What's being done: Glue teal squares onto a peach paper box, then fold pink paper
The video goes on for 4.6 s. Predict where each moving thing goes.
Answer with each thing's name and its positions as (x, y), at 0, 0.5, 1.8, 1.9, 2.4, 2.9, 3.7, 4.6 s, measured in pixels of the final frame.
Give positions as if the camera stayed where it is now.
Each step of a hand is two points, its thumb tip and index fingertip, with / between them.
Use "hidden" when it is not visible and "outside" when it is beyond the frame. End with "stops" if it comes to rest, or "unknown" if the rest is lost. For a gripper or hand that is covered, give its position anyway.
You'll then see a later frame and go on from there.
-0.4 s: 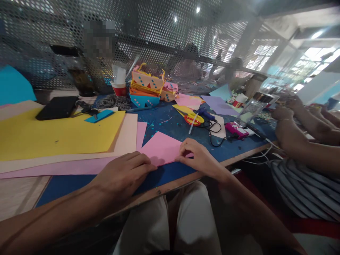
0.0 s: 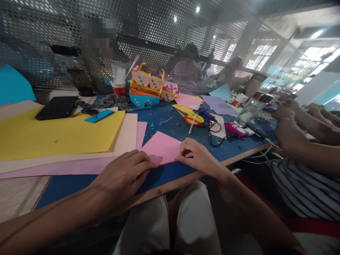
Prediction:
left hand: (148, 168)/(157, 168) (148, 171)/(157, 168) (162, 193)/(168, 165) stops
right hand: (176, 158)/(181, 158) (176, 158)/(181, 158) (182, 156)/(186, 157) (183, 156)/(186, 157) (184, 156)/(188, 156) (188, 153)/(194, 155) (191, 152)/(195, 154) (195, 151)/(199, 153)

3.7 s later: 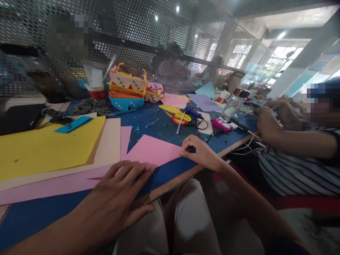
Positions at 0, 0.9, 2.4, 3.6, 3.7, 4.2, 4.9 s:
right hand: (180, 153)/(184, 154) (184, 151)/(188, 152) (189, 150)/(192, 150) (191, 145)/(188, 143) (180, 151)/(179, 150) (161, 161)/(162, 162) (173, 156)/(174, 152)

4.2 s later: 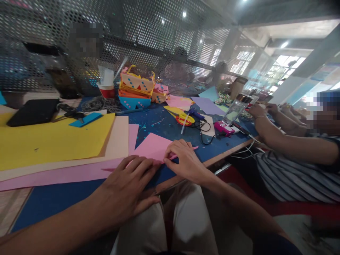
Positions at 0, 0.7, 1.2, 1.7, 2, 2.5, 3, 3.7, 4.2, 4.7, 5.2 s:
pink folded paper triangle: (155, 147) (156, 148) (157, 148) (157, 148) (157, 148) (156, 147) (152, 151) (148, 152) (148, 155) stops
left hand: (158, 194)/(161, 167) (157, 193)/(162, 165) (156, 194)/(162, 165) (157, 194)/(162, 165) (157, 194)/(163, 165) (155, 188)/(158, 167) (133, 172)/(130, 170) (131, 169)/(126, 172) (120, 167)/(132, 156) (99, 148)/(120, 134) (106, 141)/(123, 126)
right hand: (166, 158)/(167, 159) (177, 154)/(178, 151) (180, 154)/(178, 150) (196, 148)/(191, 145) (200, 146)/(195, 144) (161, 161)/(160, 161) (158, 163)/(159, 161) (155, 165)/(155, 164) (157, 166)/(159, 165) stops

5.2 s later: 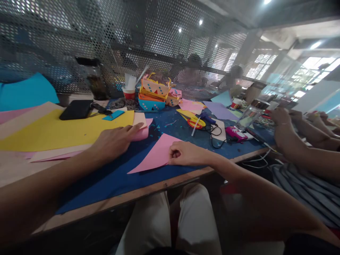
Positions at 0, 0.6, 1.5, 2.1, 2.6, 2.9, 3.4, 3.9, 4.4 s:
left hand: (128, 136)/(141, 125) (153, 167)/(148, 168) (152, 163)/(146, 167) (162, 191)/(169, 173) (170, 201)/(171, 175) (169, 199)/(171, 175) stops

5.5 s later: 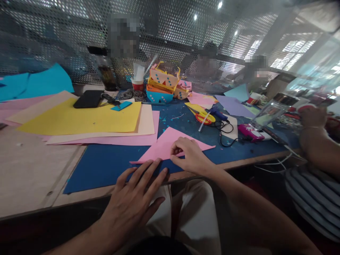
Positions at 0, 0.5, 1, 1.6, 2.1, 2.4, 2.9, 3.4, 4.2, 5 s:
right hand: (173, 156)/(172, 156) (173, 156)/(173, 156) (173, 156)/(173, 156) (173, 156)/(173, 156) (173, 156)/(173, 156) (173, 156)/(173, 156) (173, 156)/(173, 156) (160, 158)/(167, 156) (163, 158)/(161, 156) (176, 156)/(172, 153)

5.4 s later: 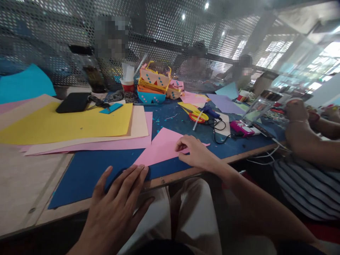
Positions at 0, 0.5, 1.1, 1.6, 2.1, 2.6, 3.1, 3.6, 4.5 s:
pink folded paper triangle: (164, 146) (166, 146) (167, 145) (168, 146) (167, 145) (167, 145) (167, 145) (167, 148) (171, 147)
left hand: (153, 194)/(151, 167) (150, 197)/(151, 170) (146, 199)/(149, 172) (148, 200)/(149, 173) (138, 197)/(137, 166) (121, 175)/(131, 165) (131, 160)/(133, 144) (134, 161)/(136, 147) (144, 172)/(154, 162)
right hand: (182, 154)/(177, 151) (195, 150)/(188, 147) (201, 146)/(196, 141) (212, 147)/(198, 141) (209, 144)/(200, 141) (206, 143)/(200, 143) (205, 143)/(199, 144) (202, 144)/(198, 144) (195, 158)/(191, 157)

